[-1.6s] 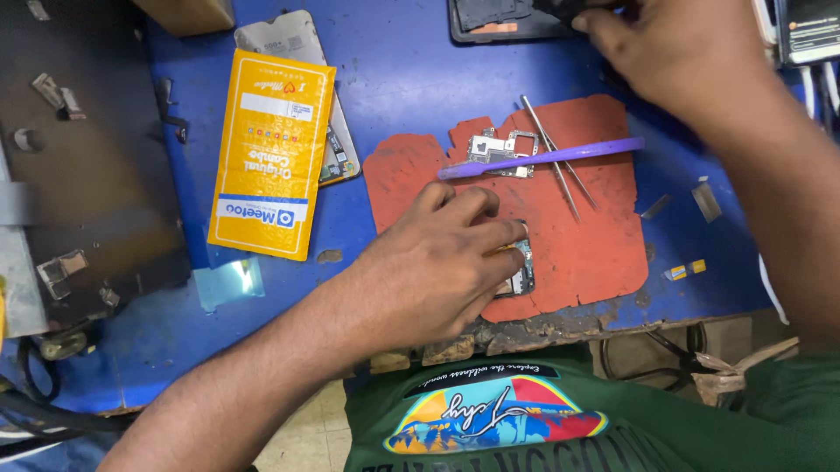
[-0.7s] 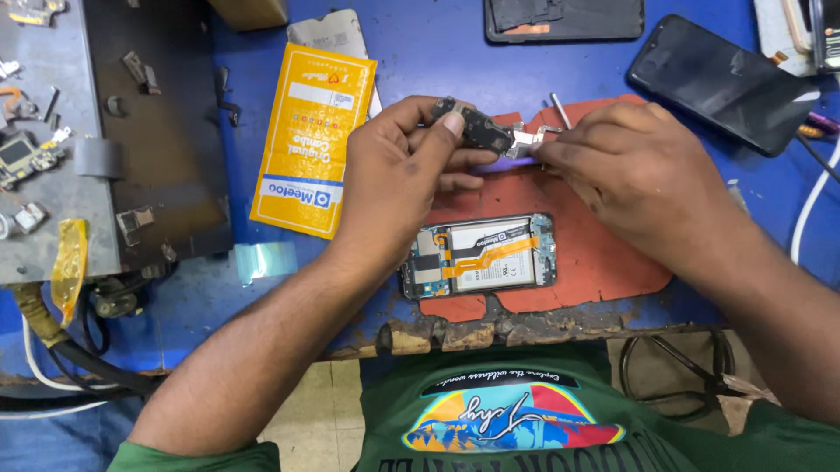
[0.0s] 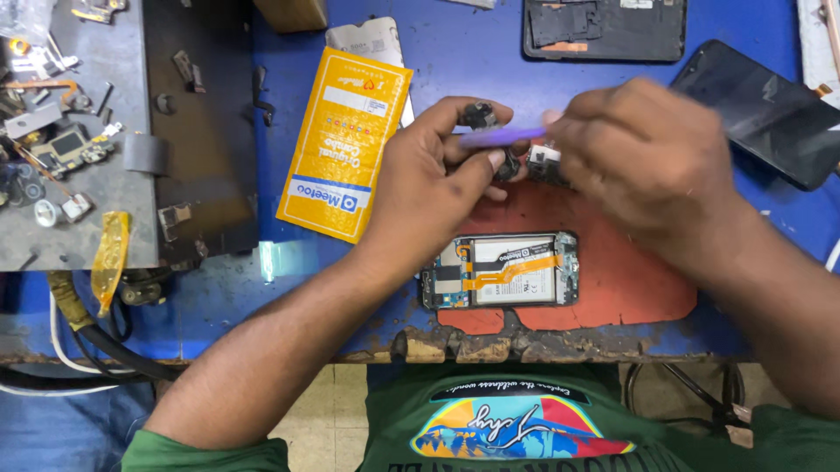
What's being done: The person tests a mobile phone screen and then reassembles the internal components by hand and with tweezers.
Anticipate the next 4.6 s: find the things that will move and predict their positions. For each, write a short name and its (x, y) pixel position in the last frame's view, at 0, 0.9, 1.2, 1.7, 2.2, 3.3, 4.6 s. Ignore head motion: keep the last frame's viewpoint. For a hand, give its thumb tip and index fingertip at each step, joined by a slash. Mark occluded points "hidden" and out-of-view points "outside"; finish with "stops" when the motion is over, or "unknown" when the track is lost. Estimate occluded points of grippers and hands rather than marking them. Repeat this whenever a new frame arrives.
purple toothbrush: (518, 134) (611, 97) (620, 95) (643, 130) stops
black plastic speaker module: (492, 142) (457, 133) (461, 141) (515, 169) (464, 137) (489, 171) (495, 181)
left hand: (494, 148)/(501, 109) (453, 127)/(505, 100) (458, 98)/(526, 92) (535, 185)/(558, 143) (490, 151)/(515, 86) (514, 193)/(550, 137) (504, 225)/(549, 145)
right hand: (570, 135)/(569, 119) (630, 109)/(641, 103) (632, 107)/(639, 97) (542, 177)/(550, 157) (687, 115)/(690, 105) (641, 247)/(634, 227) (635, 232)/(627, 231)

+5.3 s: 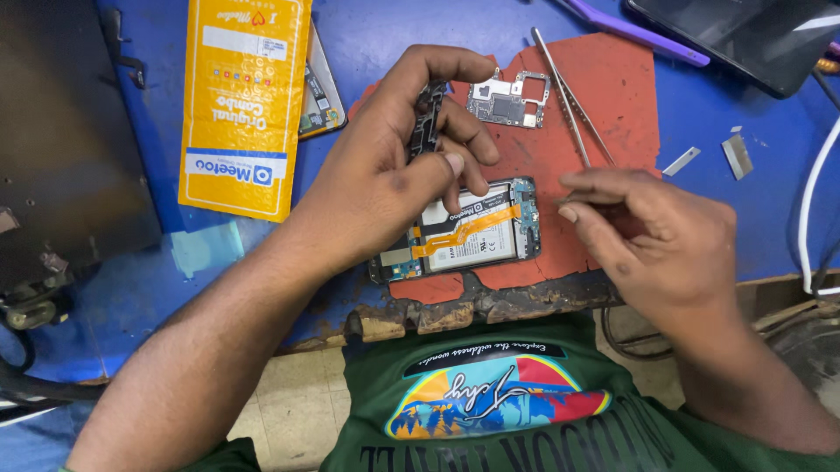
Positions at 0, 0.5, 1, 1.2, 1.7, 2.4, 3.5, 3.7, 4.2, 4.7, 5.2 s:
black plastic speaker module: (425, 121) (430, 128) (428, 130) (430, 131) (430, 133) (430, 134) (430, 129) (443, 131) (448, 124) (469, 123) (472, 132)
left hand: (450, 160)/(485, 71) (442, 168)/(485, 77) (435, 169)/(485, 80) (432, 173)/(489, 80) (435, 173)/(486, 81) (437, 175)/(486, 81) (441, 179)/(485, 92) (446, 187)/(493, 82) (451, 184)/(492, 66) (447, 162)/(488, 87) (447, 154)/(483, 107)
right hand: (578, 209)/(576, 183) (540, 225)/(545, 210) (563, 217)/(565, 197) (589, 206)/(587, 190) (545, 224)/(538, 205) (543, 229)/(549, 210) (542, 225)/(542, 205) (532, 227)/(534, 209) (539, 224)/(538, 200) (589, 200)/(595, 192) (604, 194)/(612, 178)

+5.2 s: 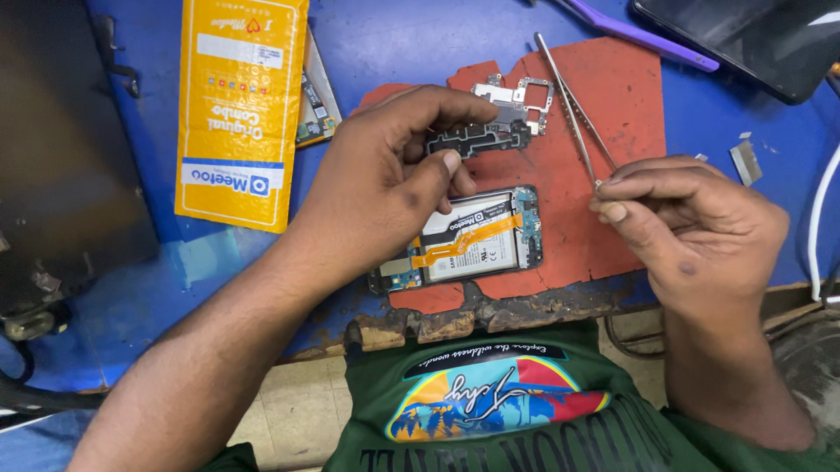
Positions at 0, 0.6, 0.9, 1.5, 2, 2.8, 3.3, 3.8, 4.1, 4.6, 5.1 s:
black plastic speaker module: (478, 138) (481, 149) (482, 154) (500, 164) (476, 163) (493, 178) (512, 187) (509, 187) (515, 190) (512, 188) (500, 174)
tiny silver metal bracket: (597, 185) (593, 193) (590, 197) (587, 195) (584, 197) (553, 185) hidden hidden hidden hidden (600, 191)
left hand: (452, 160)/(489, 113) (461, 166)/(492, 127) (462, 171)/(495, 134) (480, 176)/(501, 134) (471, 164)/(481, 121) (480, 169)/(497, 139) (500, 191)/(508, 158) (506, 201)/(515, 160) (513, 207)/(523, 168) (510, 204)/(521, 164) (486, 180)/(495, 144)
right hand: (612, 202)/(620, 186) (608, 207)/(612, 196) (603, 209)/(609, 196) (599, 206)/(605, 194) (596, 198)/(599, 172) (559, 183)/(562, 168) (537, 184)/(563, 165) (539, 190)/(575, 157) (543, 193)/(582, 139) (545, 185)/(550, 130) (622, 178)/(620, 174)

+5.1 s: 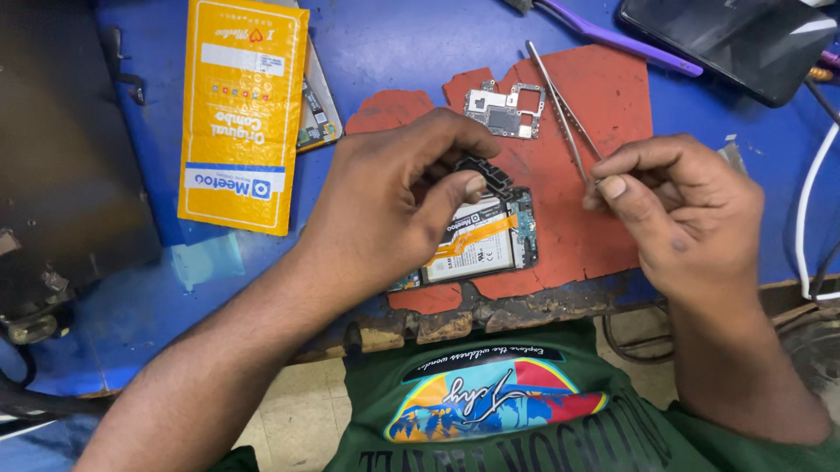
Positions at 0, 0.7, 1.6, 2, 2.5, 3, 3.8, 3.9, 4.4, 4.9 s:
black plastic speaker module: (490, 177) (450, 159) (432, 130) stops
opened phone with exposed battery: (458, 241) (458, 241) (506, 239) (501, 239) (500, 238) (502, 239) (503, 239) (502, 239) (505, 227) (506, 227)
tiny silver metal bracket: (591, 191) (586, 215) (575, 216) (564, 222) (534, 213) (538, 220) (525, 220) stops
left hand: (477, 184)/(484, 149) (423, 143)/(438, 109) (494, 224)/(526, 194) (485, 222)/(513, 200) (481, 231)/(499, 210) (468, 263)/(506, 222) (476, 260)/(499, 231) (472, 260)/(501, 228) (476, 263)/(509, 234) (484, 263)/(519, 232)
right hand: (611, 178)/(609, 174) (599, 211)/(595, 194) (584, 223)/(582, 197) (582, 222)/(580, 212) (544, 226)/(544, 196) (551, 225)/(557, 211) (544, 228)/(546, 204) (540, 228)/(543, 202) (567, 226)/(568, 210) (552, 248)/(545, 223)

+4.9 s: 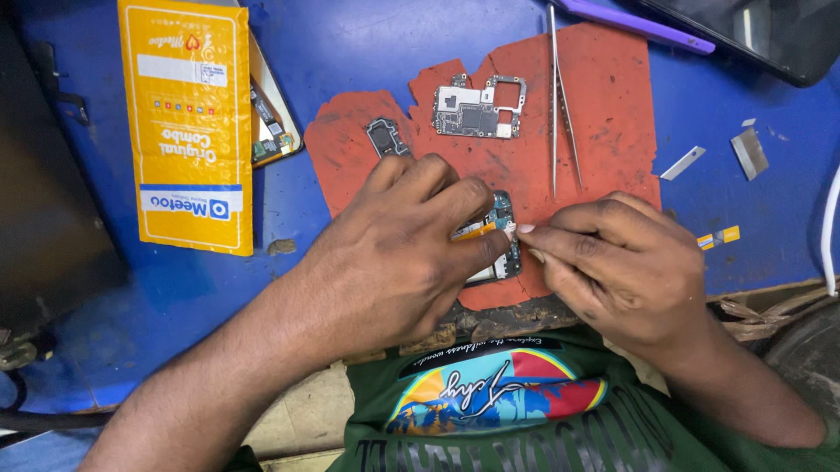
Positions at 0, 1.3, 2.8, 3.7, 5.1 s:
black plastic speaker module: (387, 139) (387, 139) (387, 139) (395, 189) (414, 118)
opened phone with exposed battery: (484, 240) (483, 244) (430, 252) (436, 245) (436, 245)
tiny silver metal bracket: (511, 231) (510, 233) hidden (626, 166) (443, 11)
left hand: (461, 277)/(499, 243) (457, 281)/(497, 243) (341, 140)/(359, 116) (396, 211)/(402, 154) (418, 179)/(423, 36)
right hand: (541, 253)/(532, 229) (541, 252)/(529, 228) (514, 245)/(528, 214) (655, 158)/(690, 141) (545, 61)/(547, 33)

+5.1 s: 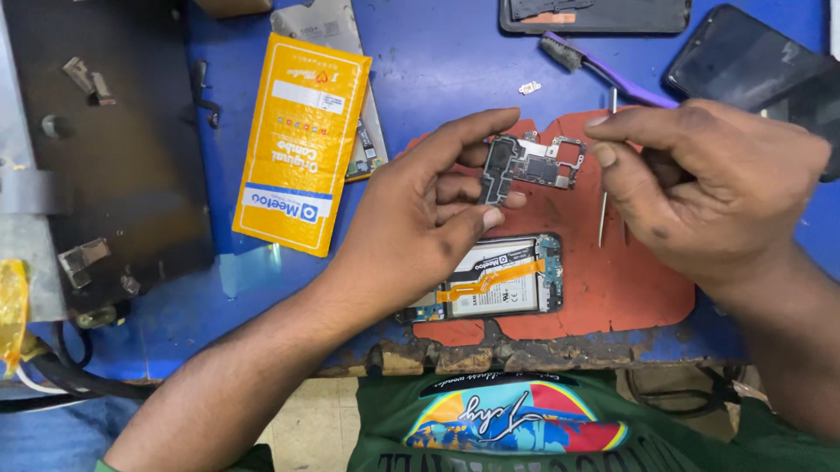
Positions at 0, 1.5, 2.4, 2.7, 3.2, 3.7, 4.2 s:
black plastic speaker module: (497, 170) (481, 292) (519, 311) (522, 311) (526, 314) (525, 314) (501, 313)
opened phone with exposed battery: (483, 278) (499, 286) (451, 245) stops
narrow silver blade: hidden (686, 251) (582, 317) (568, 323) (543, 319) (540, 321) (562, 318)
left hand: (492, 218)/(515, 114) (470, 310)/(492, 274) (509, 333)/(520, 301) (511, 330)/(513, 299) (514, 332)/(519, 300) (515, 336)/(520, 303) (470, 333)/(465, 323)
right hand: (605, 142)/(609, 123) (698, 245)/(704, 231) (597, 318)/(601, 302) (586, 323)/(581, 310) (557, 324)/(559, 310) (563, 325)/(561, 310) (581, 326)/(582, 304)

